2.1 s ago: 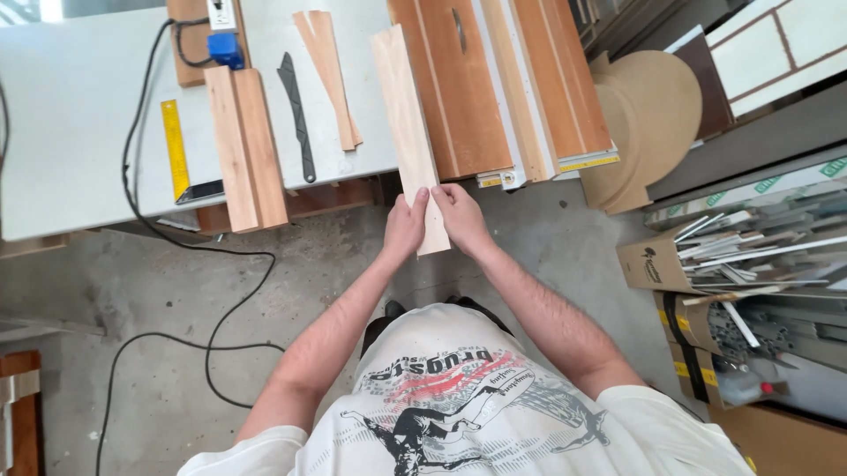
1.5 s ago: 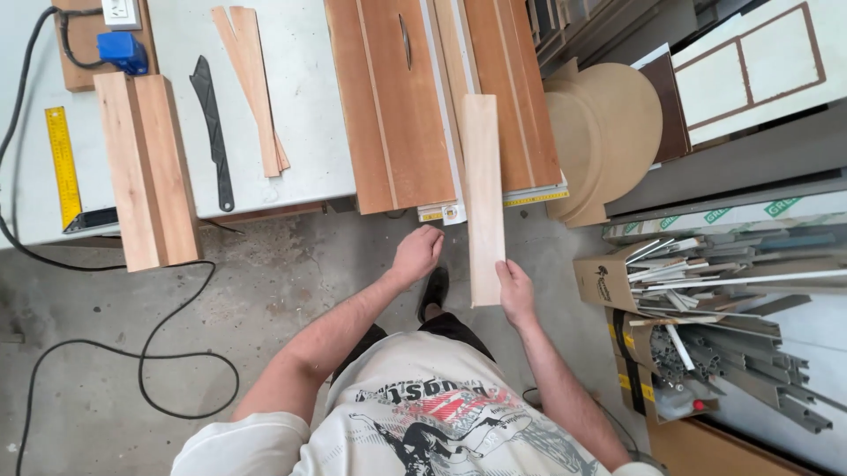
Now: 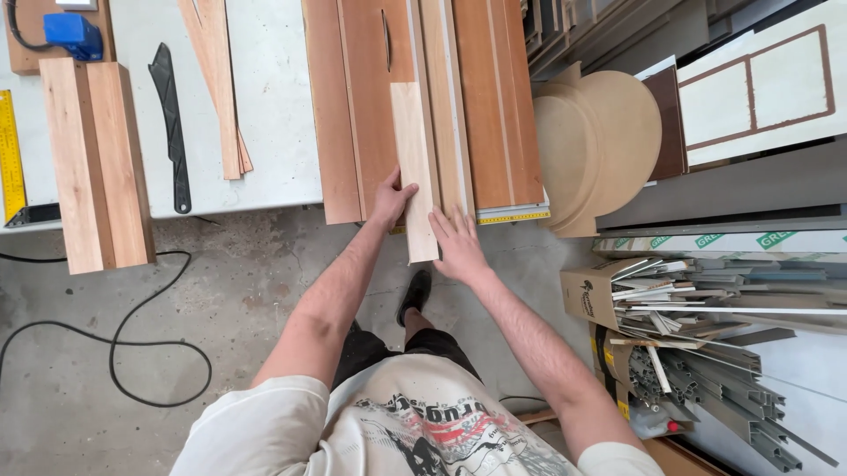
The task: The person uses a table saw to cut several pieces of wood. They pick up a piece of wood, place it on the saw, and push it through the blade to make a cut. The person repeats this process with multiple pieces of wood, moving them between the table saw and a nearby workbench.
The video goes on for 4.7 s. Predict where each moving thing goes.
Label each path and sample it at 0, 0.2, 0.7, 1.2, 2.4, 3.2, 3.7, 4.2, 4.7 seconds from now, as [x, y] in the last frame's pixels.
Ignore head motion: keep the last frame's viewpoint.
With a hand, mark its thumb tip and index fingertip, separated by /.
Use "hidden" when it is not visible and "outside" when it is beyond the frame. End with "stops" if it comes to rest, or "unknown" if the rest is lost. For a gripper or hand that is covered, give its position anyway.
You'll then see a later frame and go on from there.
short pale wooden board: [414, 171] [417, 166] [421, 162] [419, 160] [408, 133] [410, 130] [412, 125] [412, 123] [410, 115]
left hand: [421, 184]/[402, 162] [414, 183]/[401, 163] [417, 181]/[404, 161] [324, 187]/[309, 153] [320, 194]/[301, 158] [413, 235]/[406, 182] [418, 225]/[407, 178] [419, 222]/[407, 176] [418, 214]/[405, 167]
right hand: [437, 262]/[431, 215] [440, 263]/[426, 210] [441, 259]/[427, 196] [442, 255]/[428, 195] [433, 228]/[419, 168] [433, 222]/[420, 164] [430, 219]/[420, 159] [430, 216]/[421, 156] [429, 209]/[418, 147]

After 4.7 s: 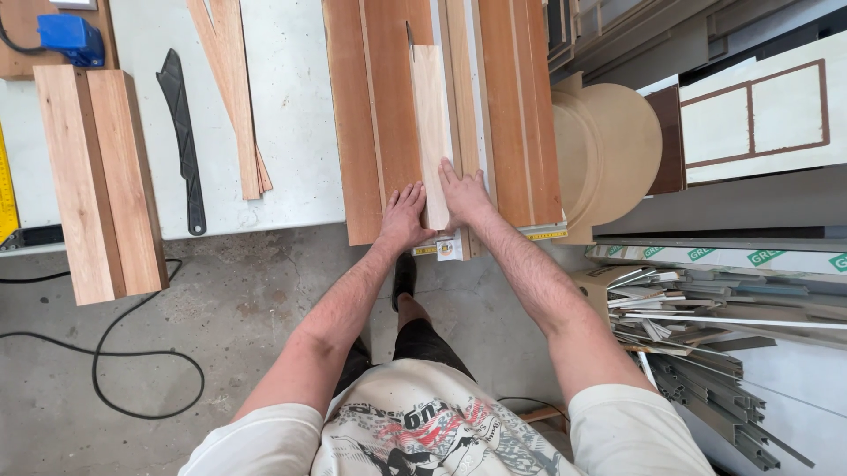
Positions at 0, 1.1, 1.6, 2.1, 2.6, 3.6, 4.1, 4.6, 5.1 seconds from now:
short pale wooden board: [433, 136] [432, 114] [430, 105] [430, 91] [428, 79] [429, 53] [427, 35] [426, 21] [425, 9]
left hand: [438, 236]/[424, 188] [422, 211]/[402, 162] [314, 196]/[287, 143] [315, 200]/[287, 145] stops
right hand: [451, 233]/[441, 170] [448, 210]/[440, 146] [445, 202]/[440, 136] [446, 187]/[438, 123] [444, 177]/[437, 112] [442, 153]/[435, 88] [440, 139]/[433, 72] [439, 126]/[431, 59] [438, 114]/[430, 46]

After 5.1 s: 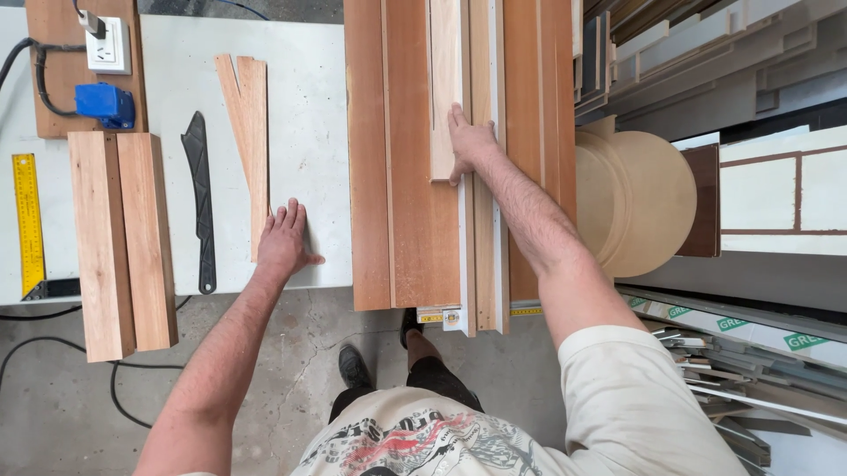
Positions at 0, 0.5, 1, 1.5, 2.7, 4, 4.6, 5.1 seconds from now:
short pale wooden board: [446, 82] [447, 70] [448, 60] [449, 51] outside [615, 249] hidden hidden
thin wooden strip: hidden hidden hidden hidden [409, 53] [409, 53] [378, 59] [324, 94]
left hand: [323, 263]/[301, 207] [324, 263]/[302, 208] [326, 262]/[303, 207] [326, 262]/[302, 208] [323, 264]/[301, 207] [305, 89]/[303, 89] [371, 46]/[382, 45] [322, 76]/[330, 80]
right hand: [453, 185]/[450, 116] [454, 175]/[451, 104] [453, 165]/[452, 94] [452, 155]/[452, 85] [435, 49]/outside [601, 319]/[616, 303] unknown

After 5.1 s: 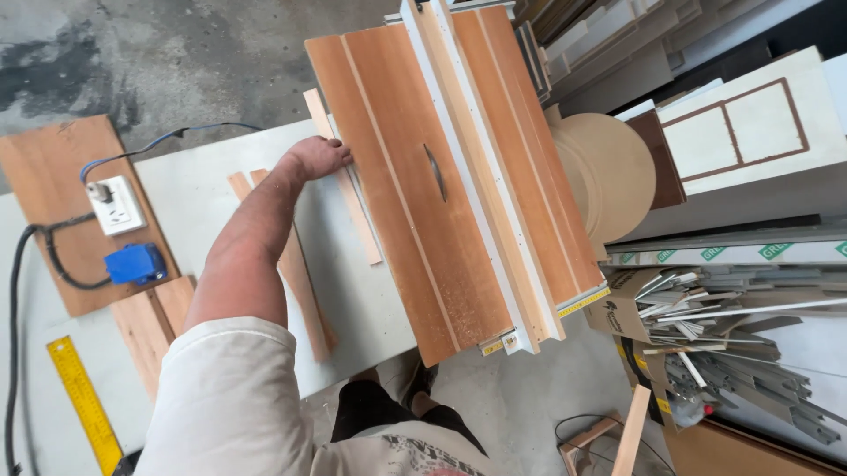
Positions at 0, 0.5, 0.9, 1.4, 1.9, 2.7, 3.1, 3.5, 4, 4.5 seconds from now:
short pale wooden board: hidden [587, 395] [377, 441] outside [230, 390] [231, 363] [169, 442] outside outside outside
stack of short wooden blocks: [152, 331] [152, 331] [152, 331] [152, 331] [229, 332] [217, 353] [156, 430] outside outside outside
thin wooden strip: [343, 177] [306, 245] [310, 239] stops
left hand: [335, 162]/[342, 162] [323, 269]/[329, 250] outside/[367, 443] outside [211, 444]/[204, 427] [237, 449]/[200, 424] outside outside outside outside

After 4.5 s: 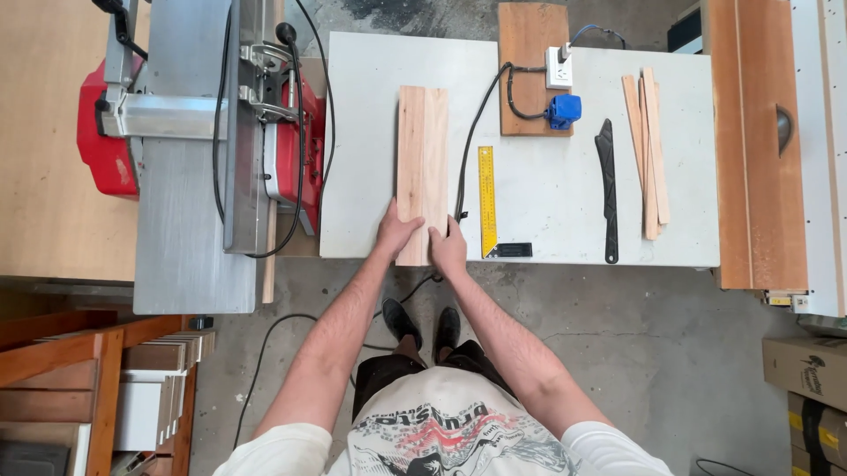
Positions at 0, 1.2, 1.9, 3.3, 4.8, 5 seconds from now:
long wooden plank: hidden hidden outside outside [685, 409] [692, 384]
left hand: [424, 221]/[396, 198] [434, 328]/[418, 294] [224, 466]/[243, 461] outside [673, 324]/[632, 292] [696, 301]/[643, 266]
right hand: [432, 229]/[450, 218] [447, 287]/[410, 298] [200, 426]/[223, 415] outside/[143, 448] outside/[642, 464] [728, 456]/[652, 433]

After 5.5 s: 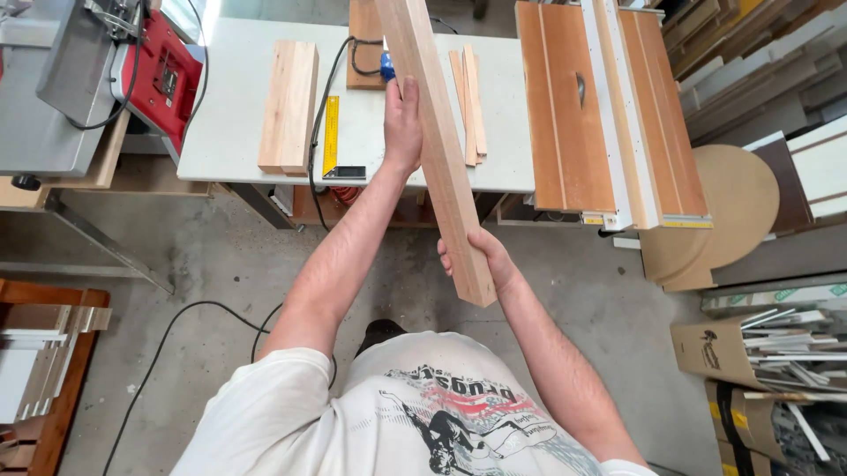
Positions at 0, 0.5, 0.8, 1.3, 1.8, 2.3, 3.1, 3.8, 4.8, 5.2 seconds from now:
long wooden plank: [430, 112] [489, 164] [488, 134] [511, 133] [548, 86] [538, 117] [520, 126] [604, 239] [633, 214] [635, 213]
left hand: [412, 80]/[422, 80] [475, 86]/[476, 98] [520, 79]/[481, 59] [541, 81]/[517, 65] [524, 99]/[516, 87] [549, 126]/[569, 117] [524, 124]/[519, 121] [607, 227]/[574, 215] [612, 201]/[593, 186] [614, 196]/[597, 181]
right hand: [464, 234]/[442, 226] [520, 242]/[496, 229] [504, 232]/[507, 206] [492, 220]/[496, 199] [523, 237]/[529, 203] [563, 272]/[594, 246] [531, 267]/[538, 275] [611, 341]/[611, 350] [636, 304]/[637, 308] [650, 365]/[639, 322]

